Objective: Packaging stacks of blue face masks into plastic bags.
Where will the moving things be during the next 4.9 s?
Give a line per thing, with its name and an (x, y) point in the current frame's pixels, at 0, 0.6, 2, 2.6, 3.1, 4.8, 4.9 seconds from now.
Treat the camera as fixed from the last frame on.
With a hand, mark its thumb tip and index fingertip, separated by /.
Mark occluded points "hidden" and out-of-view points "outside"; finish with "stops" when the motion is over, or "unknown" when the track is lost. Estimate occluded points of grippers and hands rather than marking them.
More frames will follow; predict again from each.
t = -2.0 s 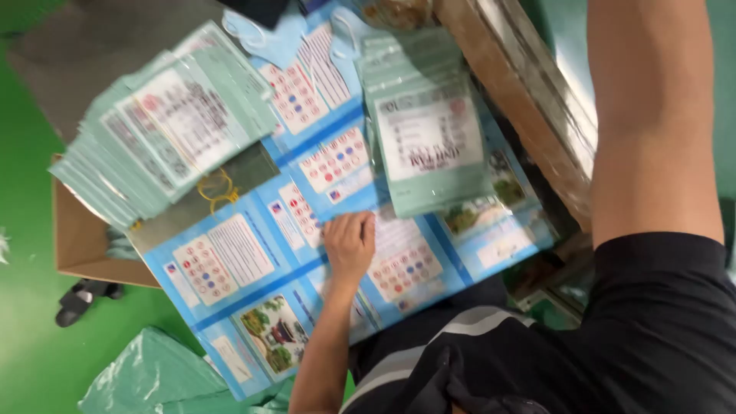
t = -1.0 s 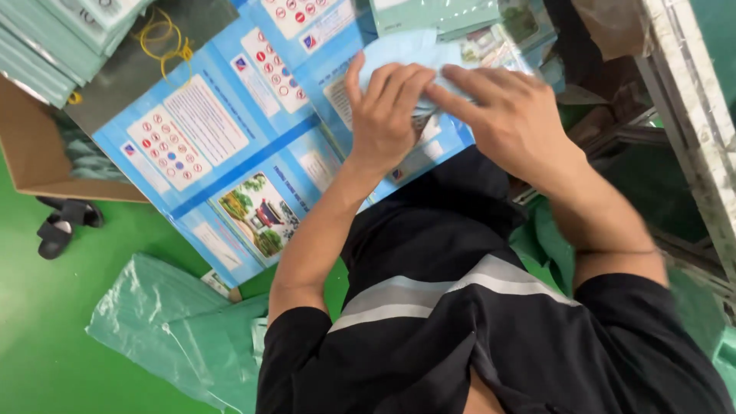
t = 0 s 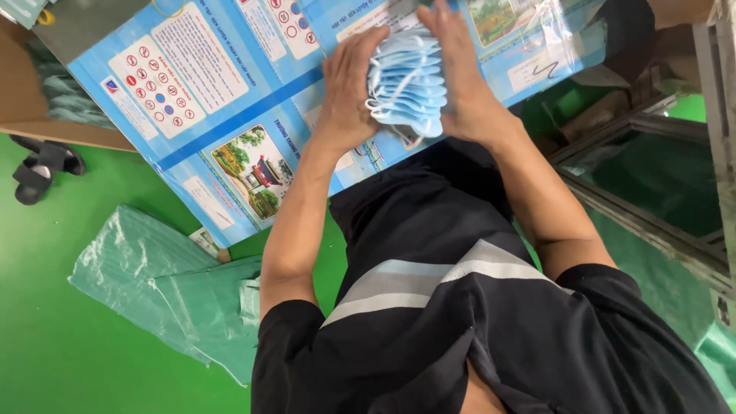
stack of blue face masks: (407, 83) (411, 79) (396, 49) (392, 50) (394, 52) (390, 22) (429, 15)
left hand: (407, 103)/(381, 33) (408, 105)/(380, 41) (369, 59)/(391, 46) (370, 63)/(389, 53) (360, 56)/(391, 49) (367, 37)/(353, 5) (378, 20)/outside
right hand: (408, 108)/(440, 21) (405, 90)/(438, 19) (428, 102)/(438, 43) (421, 115)/(425, 39) (427, 94)/(431, 49) unknown

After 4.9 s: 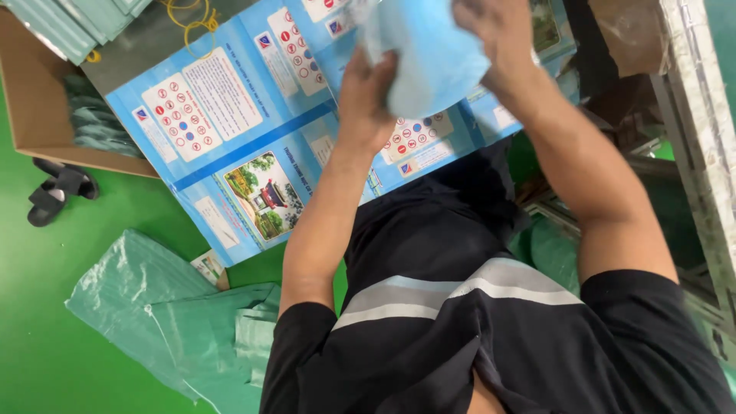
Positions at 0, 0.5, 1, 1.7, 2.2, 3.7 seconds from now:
stack of blue face masks: (428, 53) (428, 77) (439, 100) (468, 51) hidden hidden
green printed plastic bag: (385, 12) (433, 15) (452, 27) (453, 48) (448, 146) (465, 155)
left hand: (383, 56)/(389, 35) (404, 68)/(401, 58) (409, 91)/(404, 68) (399, 73)/(407, 65) (452, 158)/(454, 140) (439, 153)/(443, 141)
right hand: (452, 21)/(456, 22) (441, 45)/(442, 43) (451, 71)/(453, 28) (421, 150)/(417, 131) (474, 143)/(483, 108) (473, 145)/(473, 139)

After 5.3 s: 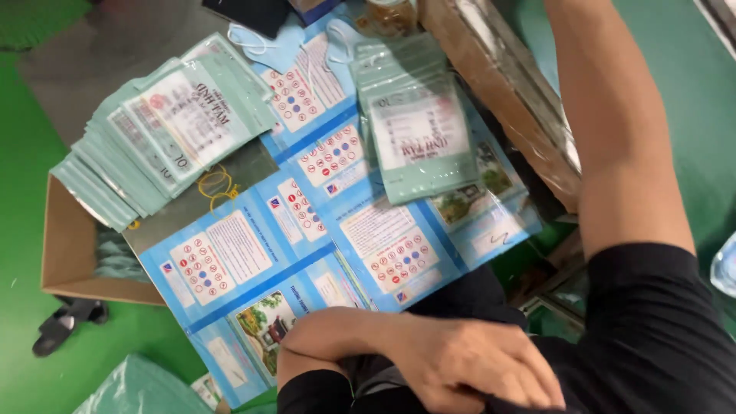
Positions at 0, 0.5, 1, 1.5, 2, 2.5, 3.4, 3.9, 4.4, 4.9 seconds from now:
stack of blue face masks: hidden hidden hidden (411, 220) (415, 231) (411, 234) (373, 202) (422, 189) (423, 200) (429, 225)
green printed plastic bag: (421, 132) (421, 132) (421, 132) (421, 132) (421, 132) (421, 132) hidden hidden (414, 194) (442, 206)
left hand: outside (443, 387)/(491, 378) (490, 224)/(463, 189) (415, 253)/(389, 211) (414, 259)/(386, 212) (410, 256)/(384, 215) (353, 204)/(350, 187) (382, 196)/(370, 160) (403, 196)/(397, 191) (402, 218)/(399, 202)

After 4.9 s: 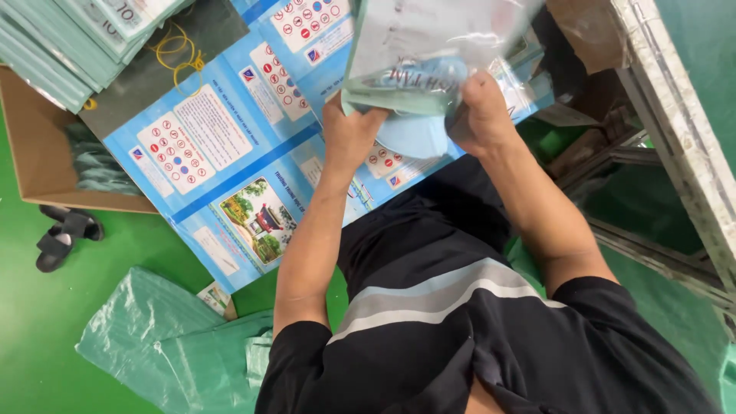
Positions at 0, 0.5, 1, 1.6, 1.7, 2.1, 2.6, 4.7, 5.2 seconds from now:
stack of blue face masks: (416, 109) (434, 126) (437, 118) (479, 55) (471, 61) hidden hidden hidden hidden
green printed plastic bag: (435, 48) (458, 65) (459, 61) (472, 57) (459, 61) (446, 140) (451, 149) hidden hidden
left hand: (386, 103)/(384, 83) (409, 128)/(409, 96) (407, 117)/(399, 96) (374, 88)/(404, 78) (384, 93)/(406, 79) (434, 147)/(435, 126) (438, 158)/(436, 141) (322, 61)/(320, 58) (315, 71)/(313, 70)
right hand: (472, 89)/(435, 57) (508, 79)/(463, 54) (472, 111)/(442, 62) (424, 114)/(430, 81) (408, 143)/(411, 107) (460, 132)/(482, 97) (463, 148)/(458, 136) outside unknown

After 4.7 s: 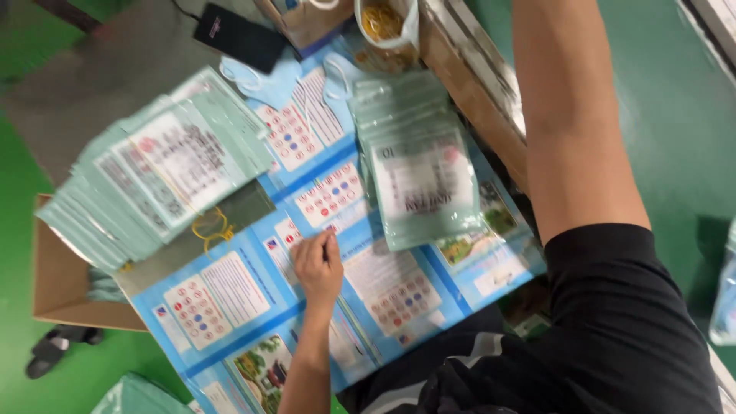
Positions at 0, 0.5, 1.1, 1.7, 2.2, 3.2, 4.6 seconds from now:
stack of blue face masks: hidden hidden (453, 250) (390, 269) (401, 275) (426, 266) (446, 285)
left hand: (330, 236)/(329, 233) (325, 242)/(323, 240) (477, 266)/(454, 236) (386, 293)/(365, 266) (388, 295)/(375, 267) (421, 314)/(389, 268) (453, 339)/(422, 310)

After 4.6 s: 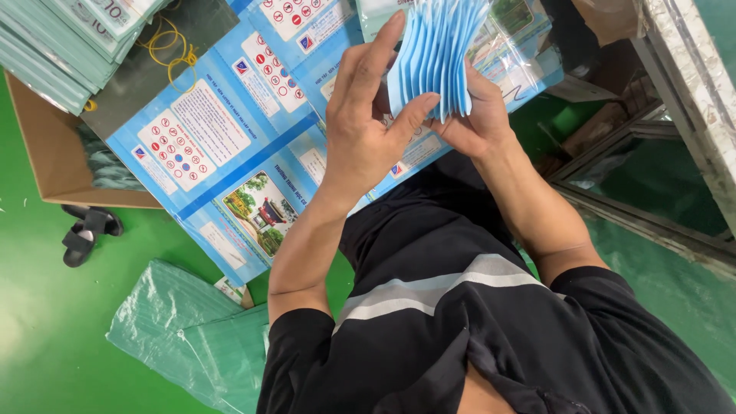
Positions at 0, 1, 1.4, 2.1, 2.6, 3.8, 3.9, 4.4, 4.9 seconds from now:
stack of blue face masks: (435, 58) (454, 67) (447, 69) (382, 104) (325, 71) (397, 83) (396, 93) (416, 103) (410, 69)
green printed plastic bag: (382, 16) (382, 16) (382, 16) (382, 16) (370, 0) (292, 34) (278, 40) (384, 36) (386, 50)
left hand: (438, 102)/(395, 32) (418, 51)/(409, 40) outside (382, 131)/(349, 92) (306, 94)/(305, 75) (381, 77)/(372, 64) (376, 76)/(365, 56) (390, 98)/(375, 71) (363, 105)/(371, 100)
right hand: (465, 54)/(428, 50) (465, 83)/(459, 51) (463, 85)/(466, 54) (395, 120)/(398, 74) outside unknown

